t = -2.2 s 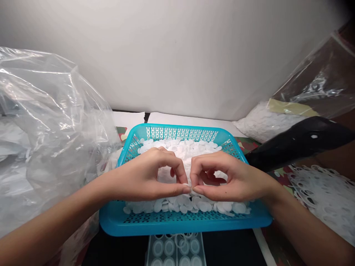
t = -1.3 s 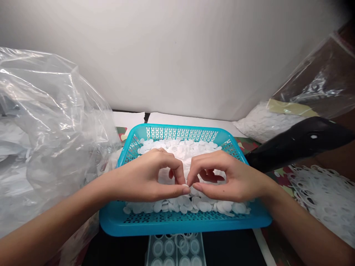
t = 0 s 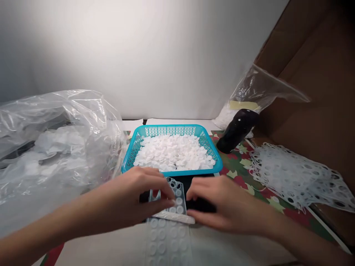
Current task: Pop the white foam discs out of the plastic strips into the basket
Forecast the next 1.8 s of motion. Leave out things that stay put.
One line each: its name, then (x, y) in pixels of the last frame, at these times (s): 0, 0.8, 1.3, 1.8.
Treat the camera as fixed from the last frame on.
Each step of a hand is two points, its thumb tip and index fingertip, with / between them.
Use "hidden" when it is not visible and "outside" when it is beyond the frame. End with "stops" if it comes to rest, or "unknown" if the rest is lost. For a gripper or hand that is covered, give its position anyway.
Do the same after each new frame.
white-wrapped craft knife: (175, 217) (176, 217) (189, 219) hidden
small white foam disc: (173, 201) (175, 253) (189, 224) (198, 205)
left hand: (173, 203)/(172, 207) (174, 261)/(171, 260) outside (197, 208)/(191, 213)
right hand: (192, 204)/(191, 200) (195, 215)/(200, 213) (209, 213)/(209, 217) unknown

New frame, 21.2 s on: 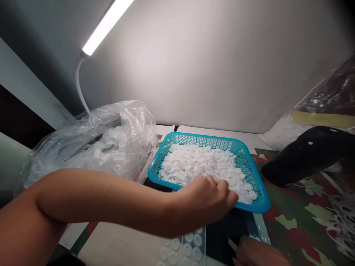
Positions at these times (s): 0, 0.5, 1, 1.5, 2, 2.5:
white-wrapped craft knife: hidden hidden (246, 263) outside outside outside
left hand: (215, 200)/(220, 200) (189, 152)/(190, 145) (189, 146)/(189, 140) (207, 134)/(203, 136) (263, 180)/(256, 179) outside

